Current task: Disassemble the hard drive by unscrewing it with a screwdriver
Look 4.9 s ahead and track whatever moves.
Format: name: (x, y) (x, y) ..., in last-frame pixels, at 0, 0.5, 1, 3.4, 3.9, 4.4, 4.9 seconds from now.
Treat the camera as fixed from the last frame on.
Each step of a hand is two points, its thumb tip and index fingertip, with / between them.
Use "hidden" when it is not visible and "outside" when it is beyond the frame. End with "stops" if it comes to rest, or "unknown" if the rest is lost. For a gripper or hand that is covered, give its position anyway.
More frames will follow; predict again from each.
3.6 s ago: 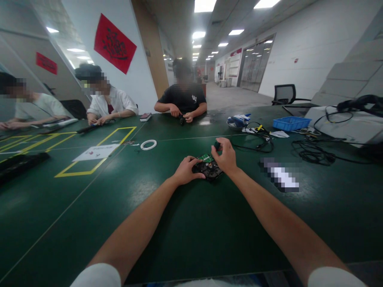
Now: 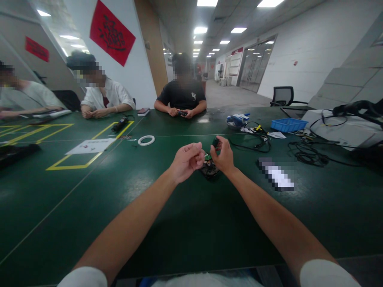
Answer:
black hard drive: (209, 168) (209, 168) (202, 165) hidden (202, 178) (209, 178) (209, 179)
green circuit board: (207, 158) (207, 158) (199, 157) hidden (142, 156) (135, 159) (145, 153)
dark-handled screwdriver: (215, 146) (223, 141) hidden (232, 171) (236, 172) (233, 172) (226, 167)
left hand: (201, 143)/(199, 153) (185, 150)/(183, 155) (184, 149)/(182, 156) unknown
right hand: (212, 147)/(217, 136) (219, 143)/(220, 135) (198, 173)/(209, 157) (217, 163)/(217, 163) (219, 162)/(219, 162) (216, 166)/(215, 164) (215, 166)/(215, 166)

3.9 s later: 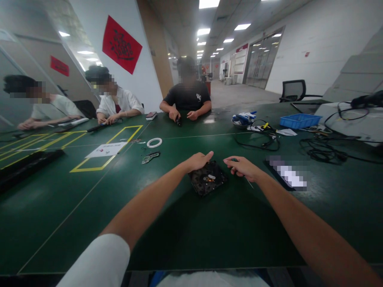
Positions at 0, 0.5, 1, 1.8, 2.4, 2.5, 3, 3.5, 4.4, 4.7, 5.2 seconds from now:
green circuit board: (151, 158) (144, 160) (154, 155) (151, 153) (149, 152) (152, 149) (146, 157) (162, 157) (193, 155) (189, 149) (218, 165)
dark-handled screwdriver: (242, 171) (239, 171) (232, 166) hidden hidden hidden hidden hidden hidden hidden (240, 173)
left hand: (211, 154)/(209, 161) (165, 157)/(164, 153) (156, 157)/(152, 151) unknown
right hand: (225, 162)/(225, 162) (222, 166)/(221, 164) (220, 166)/(220, 166) (220, 167)/(220, 166) (220, 167)/(220, 167) (220, 167)/(220, 166) (220, 167)/(220, 166) (220, 167)/(221, 167) (228, 191)/(221, 167) (224, 181)/(223, 161) (223, 163)/(226, 164)

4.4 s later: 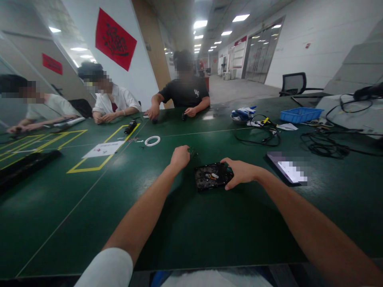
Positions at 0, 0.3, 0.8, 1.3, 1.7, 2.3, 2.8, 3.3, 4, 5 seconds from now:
green circuit board: (191, 152) (187, 146) (219, 162) (223, 156) (225, 154) (226, 155) (226, 155) (226, 155) (225, 158) (221, 170)
left hand: (188, 152)/(189, 149) (185, 148)/(186, 143) (214, 156)/(212, 155) (183, 152)/(184, 147) (194, 155)/(198, 151) (193, 157)/(201, 150) (192, 156)/(199, 151) (193, 158)/(203, 151) (194, 155)/(194, 155) (217, 186)/(216, 163)
right hand: (228, 189)/(220, 163) (224, 178)/(223, 158) (223, 160)/(226, 160) (231, 155)/(234, 154) (233, 154)/(236, 153) (233, 154)/(237, 154) (233, 155)/(237, 154) (233, 155)/(237, 155) (232, 156)/(236, 155) (226, 166)/(230, 165)

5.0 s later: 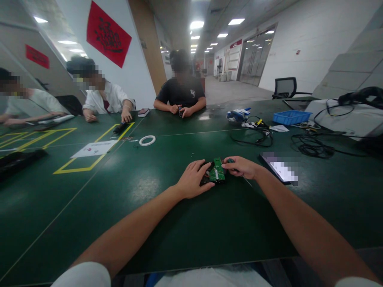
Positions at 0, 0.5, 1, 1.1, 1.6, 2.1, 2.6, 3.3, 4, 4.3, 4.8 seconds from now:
dark-handled screwdriver: (239, 171) (239, 171) (238, 171) (238, 171) (239, 171) (229, 164) (227, 164) stops
left hand: (213, 186)/(212, 164) (213, 185)/(212, 166) (212, 185)/(212, 166) (213, 185)/(211, 166) (213, 186)/(212, 166) (212, 185)/(214, 167) (211, 185)/(215, 173) (211, 185)/(215, 173) (211, 185)/(216, 173) (211, 185)/(216, 176) (212, 186)/(215, 182)
right hand: (222, 166)/(225, 165) (222, 167)/(220, 160) (221, 167)/(219, 159) (221, 168)/(219, 160) (220, 168)/(219, 160) (217, 170)/(218, 162) (216, 171)/(218, 162) stops

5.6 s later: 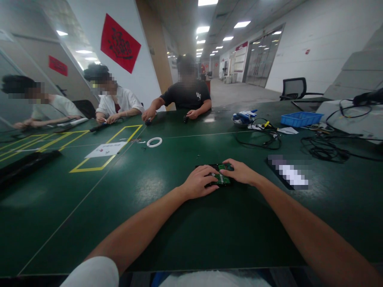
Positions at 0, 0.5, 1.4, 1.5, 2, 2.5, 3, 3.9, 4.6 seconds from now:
left hand: (217, 188)/(218, 182) (216, 183)/(215, 178) (197, 154)/(199, 154) (196, 154)/(198, 154) (198, 154)/(199, 155) (192, 152)/(192, 150) (200, 156)/(199, 156) (203, 159)/(201, 158) (203, 160)/(202, 159)
right hand: (221, 170)/(223, 164) (221, 171)/(224, 164) (221, 172)/(224, 165) (221, 172)/(224, 165) (221, 172)/(224, 165) (222, 174)/(226, 165) (220, 175)/(225, 167) (219, 176)/(225, 169) (222, 186)/(224, 169)

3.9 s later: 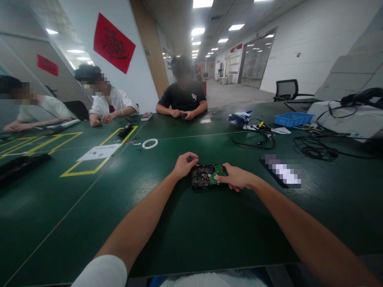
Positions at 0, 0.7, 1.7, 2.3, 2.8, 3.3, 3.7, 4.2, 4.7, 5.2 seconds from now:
dark-handled screwdriver: hidden hidden (237, 166) (225, 167) (225, 166) (228, 165) (225, 167) (223, 167) (223, 169) (230, 158)
left hand: (199, 160)/(197, 159) (199, 161)/(198, 160) (200, 159)/(198, 159) (214, 162)/(212, 159) (214, 160)/(214, 162) (208, 163)/(210, 160) (211, 168)/(213, 165) stops
right hand: (215, 177)/(221, 169) (217, 186)/(220, 170) (227, 165)/(227, 164) (215, 165)/(215, 164) (215, 164)/(215, 164) (221, 163)/(221, 164) (219, 166)/(219, 168) (219, 166)/(219, 167) (218, 169)/(219, 169) (227, 158)/(226, 155)

